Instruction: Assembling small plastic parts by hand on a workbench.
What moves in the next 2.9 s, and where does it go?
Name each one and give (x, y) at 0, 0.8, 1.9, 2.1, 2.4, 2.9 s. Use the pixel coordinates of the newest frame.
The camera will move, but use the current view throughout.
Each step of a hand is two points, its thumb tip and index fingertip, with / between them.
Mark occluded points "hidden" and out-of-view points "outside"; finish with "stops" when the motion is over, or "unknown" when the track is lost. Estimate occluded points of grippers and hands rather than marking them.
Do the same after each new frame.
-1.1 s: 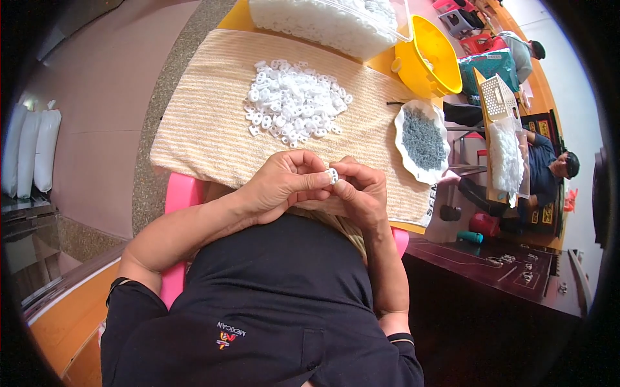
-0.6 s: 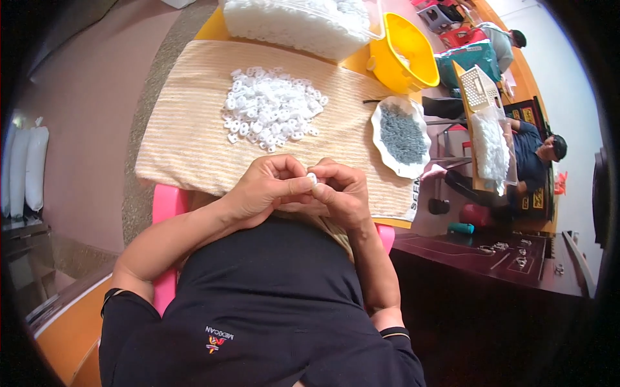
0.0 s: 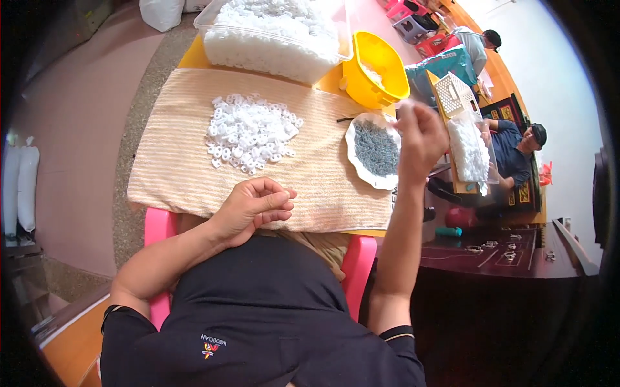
small white plastic part: hidden hidden (306, 162) (300, 170) (291, 184) (287, 196)
right hand: (404, 109)/(404, 106) (299, 156)/(300, 151) (294, 159)/(296, 155) (298, 157)/(300, 154) (295, 170)/(296, 169) (291, 197)/(290, 192)

